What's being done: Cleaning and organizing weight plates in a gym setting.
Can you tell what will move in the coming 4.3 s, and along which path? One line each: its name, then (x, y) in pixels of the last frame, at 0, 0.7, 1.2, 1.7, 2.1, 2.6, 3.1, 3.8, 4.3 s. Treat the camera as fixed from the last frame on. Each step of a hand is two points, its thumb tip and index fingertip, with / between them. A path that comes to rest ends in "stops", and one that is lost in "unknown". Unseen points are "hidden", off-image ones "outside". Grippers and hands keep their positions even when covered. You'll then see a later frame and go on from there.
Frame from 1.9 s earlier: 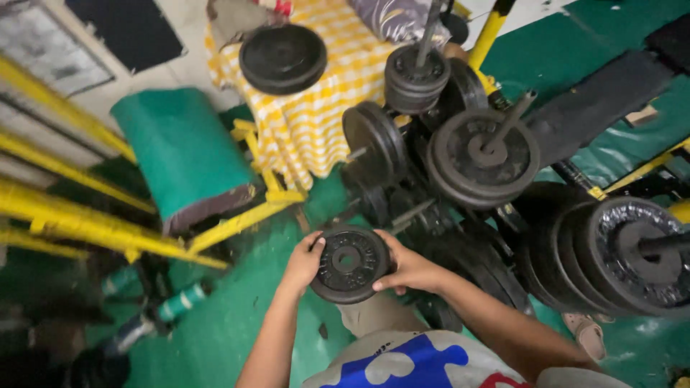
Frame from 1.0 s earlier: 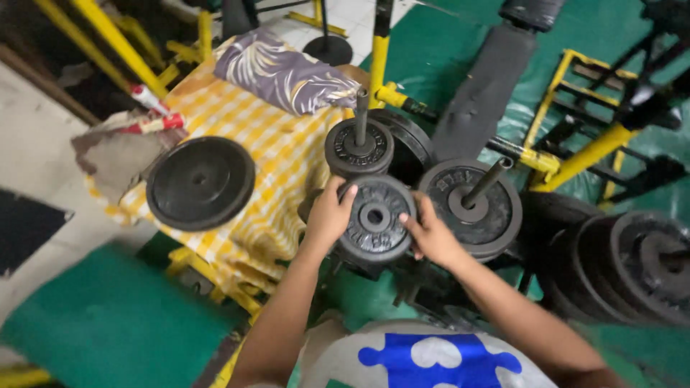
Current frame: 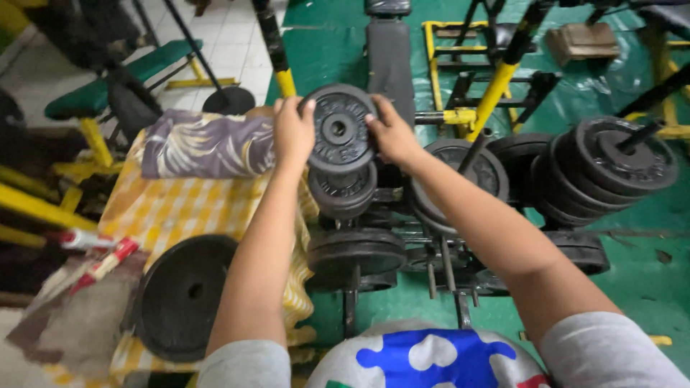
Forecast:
small black weight plate: (337, 128) (345, 156) (346, 158) (361, 161) hidden hidden hidden hidden hidden
left hand: (313, 103)/(302, 103) (322, 143)/(310, 144) (324, 156)/(317, 153) (459, 265)/(475, 242) (575, 318)/(616, 299) outside outside outside outside
right hand: (369, 118)/(372, 98) (365, 145)/(369, 129) (373, 158)/(379, 145) (463, 263)/(465, 234) (588, 318)/(609, 296) outside outside outside outside

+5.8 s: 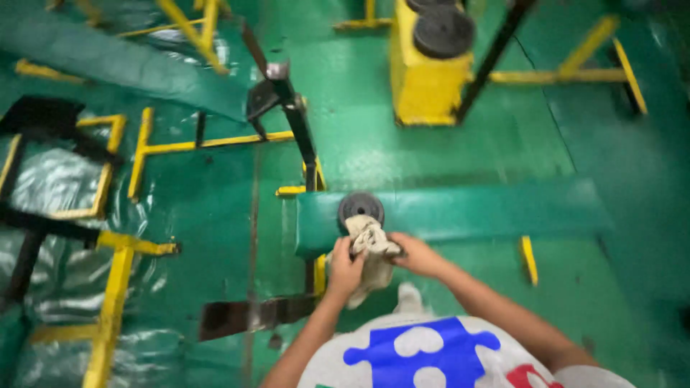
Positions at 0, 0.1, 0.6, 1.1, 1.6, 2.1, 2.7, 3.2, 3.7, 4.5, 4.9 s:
off-white cleaning rag: (370, 248) (369, 251) (382, 256) (393, 280) (430, 278) (417, 263) (434, 259) (443, 255) (428, 260) (448, 244) (456, 266)
left hand: (365, 259)/(356, 246) (367, 248)/(355, 237) (372, 275)/(352, 272) (380, 316)/(364, 313) (381, 312)/(357, 313) (377, 312)/(368, 311) (412, 299)/(403, 300) (426, 278)/(420, 281) (410, 289)/(409, 293) (443, 280)/(440, 283) (459, 276)/(459, 277)
right hand: (389, 267)/(384, 247) (394, 254)/(386, 235) (394, 232)/(381, 231) (403, 247)/(392, 245) (406, 219)/(392, 222) (394, 200)/(387, 203) (420, 221)/(414, 223) (432, 207)/(425, 207) (431, 218)/(424, 218) (437, 204)/(436, 205) (426, 203)/(424, 205)

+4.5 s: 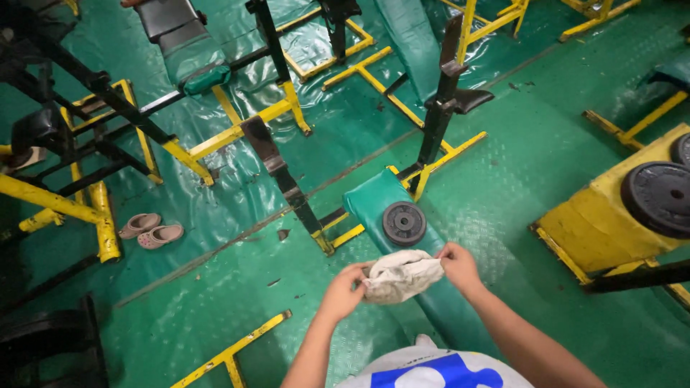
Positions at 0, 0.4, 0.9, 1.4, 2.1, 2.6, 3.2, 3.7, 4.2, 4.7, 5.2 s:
off-white cleaning rag: (402, 276) (388, 292) (400, 274) (385, 280) (380, 276) (377, 253) (371, 257) (346, 233) (340, 250) (330, 240) (356, 236)
left hand: (365, 282)/(362, 281) (376, 291)/(375, 292) (378, 294)/(369, 276) (354, 280)/(350, 273) (334, 287)/(331, 274) (313, 284)/(312, 271) (359, 276)/(346, 257) (315, 238)/(309, 240) (293, 226)/(298, 223) (309, 221)/(306, 222) (306, 224)/(296, 228)
right hand: (442, 260)/(440, 259) (435, 249)/(433, 249) (444, 232)/(442, 227) (448, 233)/(439, 222) (434, 252)/(434, 243) (429, 240)/(430, 229) (371, 230)/(366, 218) (386, 192)/(376, 183) (379, 241)/(358, 222) (353, 252)/(359, 225) (375, 202)/(373, 191)

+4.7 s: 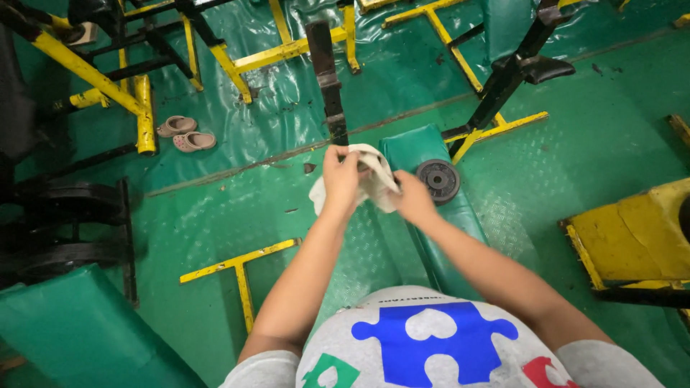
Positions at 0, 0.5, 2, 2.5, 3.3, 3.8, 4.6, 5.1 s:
off-white cleaning rag: (364, 179) (393, 180) (378, 177) (398, 160) (389, 172) (384, 173) (380, 189) (335, 206)
left hand: (349, 153)/(345, 153) (344, 156)/(333, 158) (367, 143)/(361, 141) (373, 158)/(352, 130) (357, 148)/(348, 133) (368, 137)/(370, 120) (374, 172)/(370, 159) (335, 196)/(328, 192)
right hand: (384, 197)/(397, 170) (421, 148)/(423, 136) (402, 171)/(418, 151) (424, 124)/(409, 124) (426, 145)/(463, 120) (382, 177)/(393, 141) (394, 160)/(385, 158) (338, 247)/(347, 191)

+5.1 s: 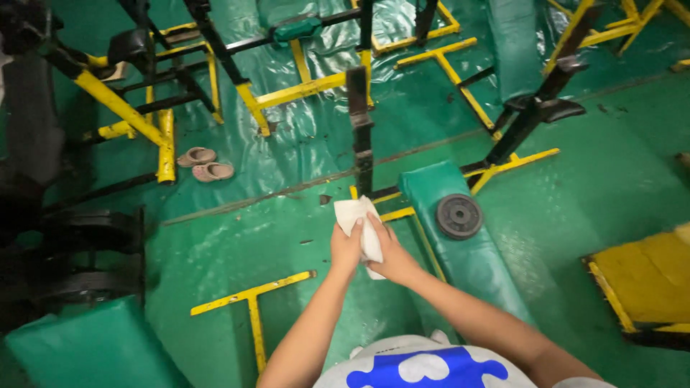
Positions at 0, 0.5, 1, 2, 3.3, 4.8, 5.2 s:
off-white cleaning rag: (361, 228) (364, 248) (417, 241) (447, 240) (457, 269) (384, 292) (341, 271)
small dark weight plate with raised lettering: (459, 216) (459, 216) (459, 216) (436, 216) (444, 248) (355, 293) (310, 283)
left hand: (361, 219)/(353, 216) (365, 263)/(350, 233) (404, 238)/(406, 231) (424, 232)/(410, 216) (434, 248)/(418, 242) (337, 279)/(332, 292) (298, 284)/(289, 297)
right hand: (363, 269)/(374, 214) (369, 273)/(372, 232) (411, 239)/(419, 217) (441, 226)/(462, 226) (454, 254)/(460, 252) (373, 288)/(371, 271) (324, 272)/(327, 253)

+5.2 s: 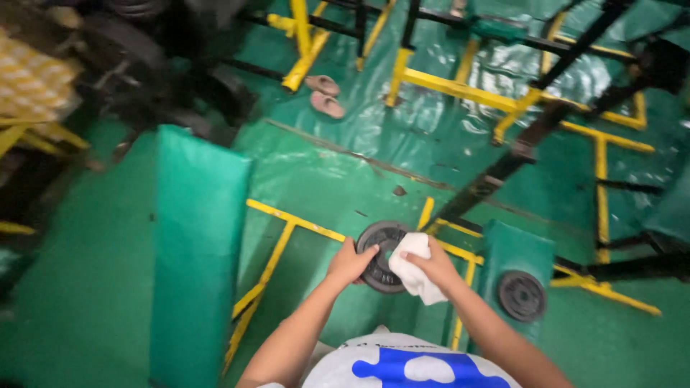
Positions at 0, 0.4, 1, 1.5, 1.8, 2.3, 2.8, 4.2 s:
off-white cleaning rag: (415, 266) (302, 198) (247, 159) (253, 149) (225, 142) (222, 177) stops
small dark weight plate with raised lettering: (388, 257) (271, 197) (225, 164) (227, 161) (231, 165) (234, 164) (235, 165) (239, 162)
left hand: (377, 251)/(356, 254) (267, 211)/(242, 194) (226, 186)/(202, 173) (236, 200)/(185, 156) (238, 205)/(190, 158) (233, 202)/(192, 159) stops
right hand: (403, 257)/(411, 243) (293, 190)/(306, 168) (232, 149)/(250, 131) (241, 143)/(260, 124) (208, 156)/(213, 113) (210, 196)/(188, 177) (212, 187)/(198, 170) (207, 185)/(191, 166)

